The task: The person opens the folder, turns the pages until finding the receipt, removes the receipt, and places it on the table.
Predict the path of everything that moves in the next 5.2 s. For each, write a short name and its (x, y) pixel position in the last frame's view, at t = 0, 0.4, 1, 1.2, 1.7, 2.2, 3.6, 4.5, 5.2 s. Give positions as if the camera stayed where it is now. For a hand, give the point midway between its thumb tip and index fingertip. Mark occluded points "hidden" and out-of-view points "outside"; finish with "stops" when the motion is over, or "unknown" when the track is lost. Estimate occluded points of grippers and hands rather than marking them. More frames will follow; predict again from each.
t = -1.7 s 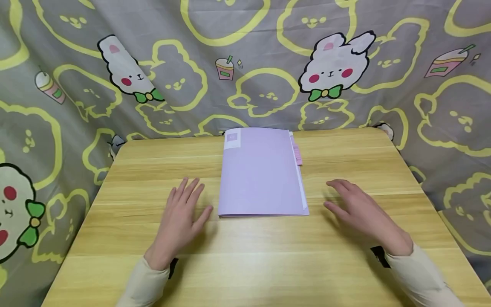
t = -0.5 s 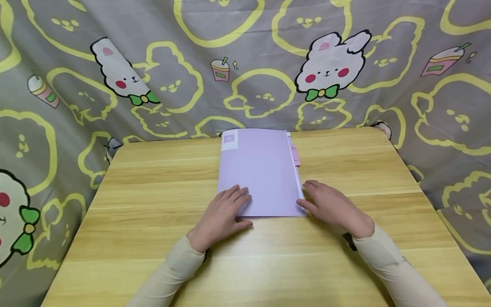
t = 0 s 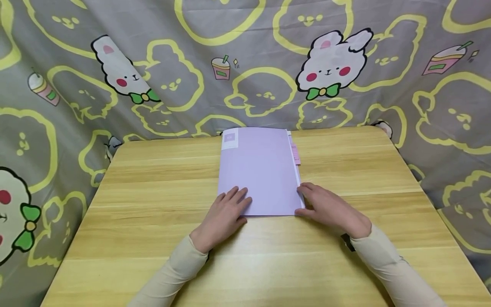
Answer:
lavender folder: (259, 172) (259, 172) (259, 172) (258, 172) (258, 169) (258, 163) (237, 158) (218, 168) (214, 168)
left hand: (249, 211) (247, 210) (246, 208) (245, 208) (242, 203) (241, 197) (223, 181) (192, 173) (167, 169)

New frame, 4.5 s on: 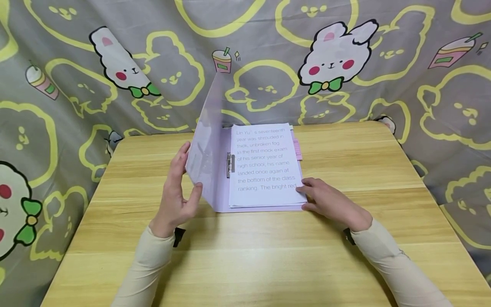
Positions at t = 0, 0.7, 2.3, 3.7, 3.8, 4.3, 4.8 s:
left hand: (193, 168) (167, 164) (141, 170) (172, 186) (175, 187) (193, 189) (203, 191)

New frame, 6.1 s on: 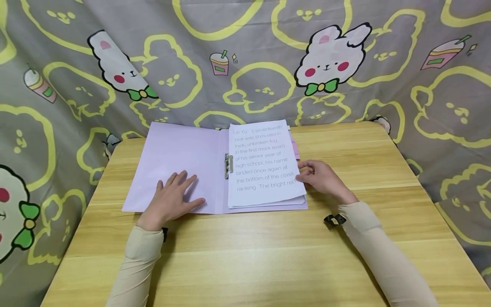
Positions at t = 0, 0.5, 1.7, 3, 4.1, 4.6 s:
white page with large text: (263, 163) (263, 163) (250, 164) (255, 161) (240, 162) (214, 155)
right hand: (298, 172) (295, 164) (263, 156) (264, 134) (235, 137) (228, 145)

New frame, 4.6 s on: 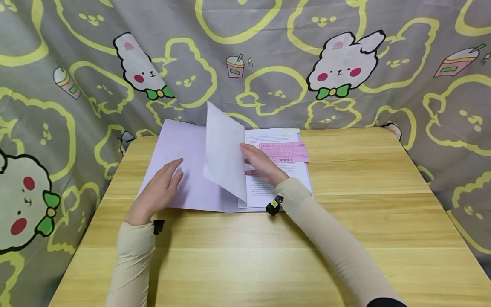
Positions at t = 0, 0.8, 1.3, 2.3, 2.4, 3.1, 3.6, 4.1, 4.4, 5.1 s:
white page with large text: (226, 154) (214, 160) stops
left hand: (182, 167) (186, 168) (201, 186) stops
right hand: (240, 145) (232, 165) (233, 168) (254, 160) (257, 157) (291, 140) (316, 138) (313, 150) (309, 153) (308, 152)

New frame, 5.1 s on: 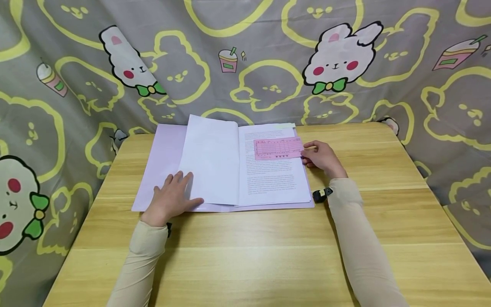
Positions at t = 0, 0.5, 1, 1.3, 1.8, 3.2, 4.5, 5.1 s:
pink receipt: (278, 148) (281, 148) (289, 147) (294, 146) (303, 145) (328, 150) stops
right hand: (304, 149) (307, 148) (315, 147) (321, 146) (330, 144) (357, 148) (325, 154) (310, 182)

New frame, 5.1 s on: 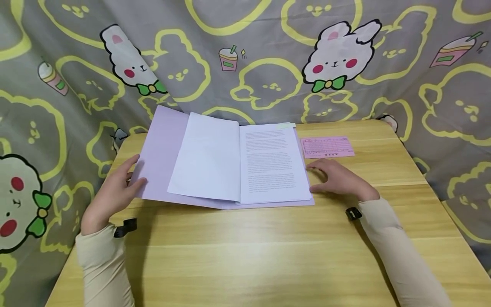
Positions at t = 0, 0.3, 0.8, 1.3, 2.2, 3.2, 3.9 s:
lavender folder: (225, 163) (225, 163) (226, 162) (228, 162) (235, 162) (256, 154) (266, 162)
white page with large text: (209, 159) (209, 158) (211, 155) (214, 151) (229, 146) (293, 166) hidden
left hand: (141, 167) (139, 162) (145, 154) (166, 153) (216, 169) (235, 188) (238, 195)

